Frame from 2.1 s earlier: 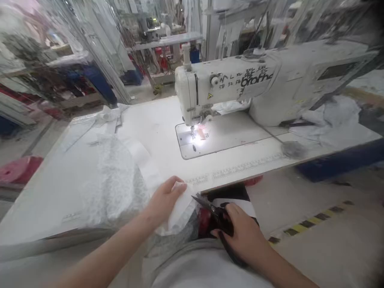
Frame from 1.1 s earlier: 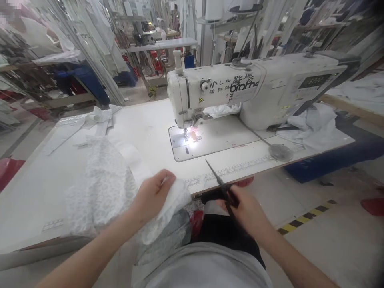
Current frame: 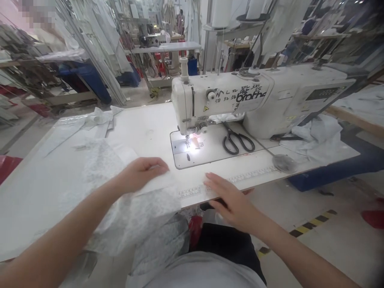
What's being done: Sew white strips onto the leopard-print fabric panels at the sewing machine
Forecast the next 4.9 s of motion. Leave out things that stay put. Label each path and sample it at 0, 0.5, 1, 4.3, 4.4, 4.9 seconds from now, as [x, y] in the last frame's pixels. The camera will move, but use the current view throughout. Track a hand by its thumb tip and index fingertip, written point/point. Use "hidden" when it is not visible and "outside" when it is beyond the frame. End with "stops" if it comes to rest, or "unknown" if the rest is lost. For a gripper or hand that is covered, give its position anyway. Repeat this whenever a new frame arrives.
leopard-print fabric panel: [117, 190] [116, 185] [119, 190] [118, 196] [130, 198] [146, 216]
left hand: [169, 168]/[171, 175] [189, 180]/[188, 179] [185, 188]/[196, 176] [135, 152]/[134, 142] [143, 147]/[141, 131] [171, 184]/[177, 173]
right hand: [216, 204]/[208, 197] [199, 224]/[185, 210] [215, 198]/[209, 186] [169, 229]/[178, 222] [164, 248]/[168, 236] [186, 263]/[180, 259]

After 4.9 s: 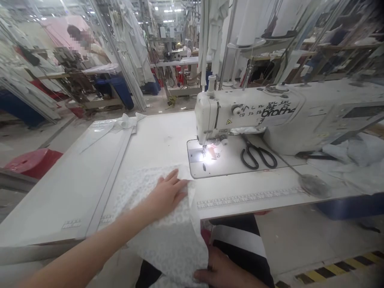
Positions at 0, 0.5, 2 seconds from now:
leopard-print fabric panel: [161, 220] [165, 216] [168, 192]
white fabric strip: [239, 239] [239, 239] [250, 238]
left hand: [187, 191]/[193, 181] [203, 195]/[205, 176] [220, 229]/[224, 235]
right hand: [196, 279]/[190, 273] [209, 269]/[212, 279] [246, 227]/[235, 221]

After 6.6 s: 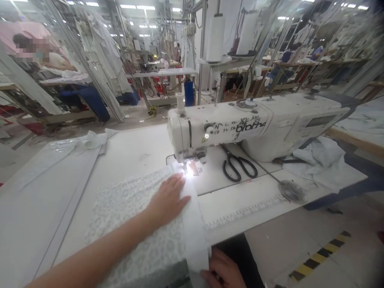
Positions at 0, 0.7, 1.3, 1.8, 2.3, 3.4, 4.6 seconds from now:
leopard-print fabric panel: [144, 228] [149, 233] [149, 231] [145, 239] [137, 235] [140, 213] [141, 210]
white fabric strip: [193, 224] [198, 228] [197, 223] [197, 238] [194, 232] [189, 205] [194, 203]
left hand: [187, 195]/[187, 180] [162, 203]/[159, 183] [164, 201]/[160, 184] [169, 208]/[168, 190] [188, 241]/[193, 214] [179, 174]/[178, 166] [192, 284]/[215, 267]
right hand: [203, 271]/[200, 277] [215, 283]/outside [219, 287]/outside outside unknown

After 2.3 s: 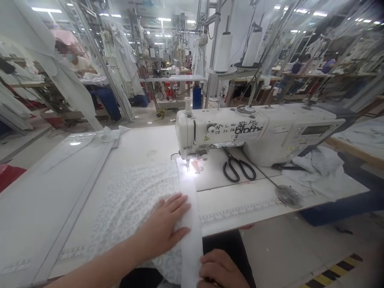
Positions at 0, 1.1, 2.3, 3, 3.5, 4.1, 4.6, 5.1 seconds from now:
leopard-print fabric panel: [141, 216] [144, 199] [147, 195] [149, 195] [151, 195] [151, 195] [151, 196] [144, 201]
white fabric strip: [191, 220] [188, 197] [193, 195] [193, 205] [194, 204] [194, 203] [194, 203] [193, 208]
left hand: [185, 227]/[191, 205] [181, 169]/[181, 163] [185, 264]/[207, 252] [192, 282]/[205, 277] outside outside outside [189, 231]/[192, 215]

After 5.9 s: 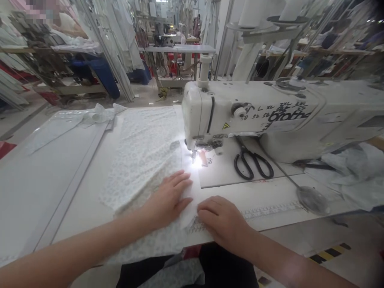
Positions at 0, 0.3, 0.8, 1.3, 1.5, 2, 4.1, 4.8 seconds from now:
leopard-print fabric panel: [147, 172] [145, 176] [149, 160] [150, 162] [149, 160] [150, 162] [110, 171] [123, 156]
white fabric strip: [190, 172] [188, 164] [184, 149] [184, 150] [184, 149] [185, 148] [172, 159] [177, 142]
left hand: [189, 198]/[193, 184] [188, 185]/[191, 169] [186, 165]/[188, 158] [186, 175]/[198, 171] [186, 175]/[199, 171] [184, 171]/[195, 168] [161, 183]/[166, 169] [183, 166]/[187, 155]
right hand: [205, 215]/[198, 223] [201, 192]/[197, 198] [195, 168]/[195, 173] [202, 171]/[196, 173] [204, 172]/[195, 171] [201, 172]/[192, 167] [149, 237]/[153, 199] [194, 190]/[189, 173]

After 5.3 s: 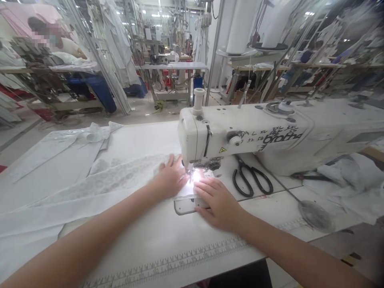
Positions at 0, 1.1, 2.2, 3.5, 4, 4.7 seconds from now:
black scissors: [247, 172] [247, 172] [247, 172] [247, 204] [186, 248] [196, 244]
leopard-print fabric panel: [123, 178] [125, 175] [123, 178] [95, 182] [24, 267] [49, 260]
white fabric strip: [179, 160] [178, 160] [177, 158] [152, 191] outside outside
left hand: [187, 177]/[185, 179] [185, 190]/[193, 183] [183, 194]/[193, 186] [178, 178]/[172, 178] [146, 252]/[147, 249] [154, 255]/[162, 235]
right hand: [198, 208]/[192, 192] [201, 202]/[195, 189] [201, 203]/[195, 189] [240, 214]/[246, 206] [187, 279]/[192, 262] [184, 260]/[179, 244]

